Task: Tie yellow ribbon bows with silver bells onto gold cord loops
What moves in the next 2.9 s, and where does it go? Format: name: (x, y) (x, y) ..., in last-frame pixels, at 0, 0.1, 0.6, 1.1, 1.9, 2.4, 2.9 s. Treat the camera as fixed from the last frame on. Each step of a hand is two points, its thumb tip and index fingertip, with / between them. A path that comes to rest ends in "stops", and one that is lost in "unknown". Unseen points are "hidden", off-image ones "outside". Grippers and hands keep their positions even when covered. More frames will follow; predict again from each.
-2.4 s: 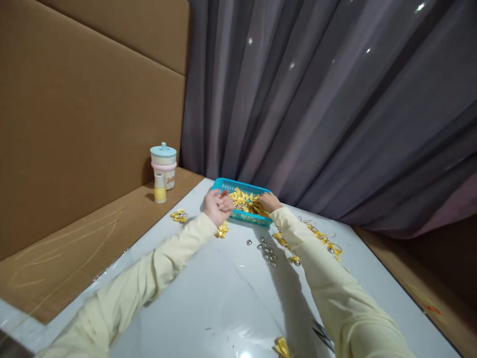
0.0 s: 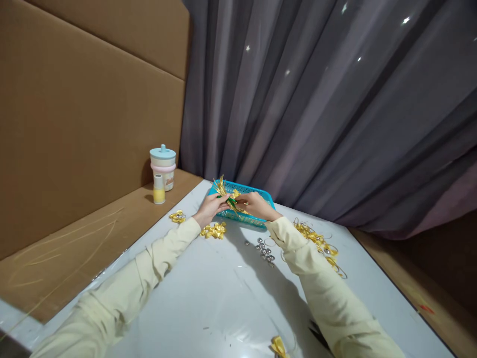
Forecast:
gold cord bundle with green tie: (230, 200) (230, 200) (236, 204) (278, 233) (272, 205) (231, 197) (239, 204)
small bunch of gold cord strands: hidden hidden hidden hidden (314, 286) (314, 298) (308, 300)
left hand: (231, 194)/(231, 197) (231, 195)/(231, 197) (243, 199)/(239, 202) (281, 226)/(272, 231) (274, 199)/(265, 205) (239, 193)/(237, 195) (262, 231)/(265, 229)
right hand: (238, 205)/(233, 206) (238, 204)/(235, 206) (246, 205)/(244, 210) (282, 242)/(285, 252) (332, 306)/(335, 321) (327, 301)/(324, 305) (307, 278)/(299, 272)

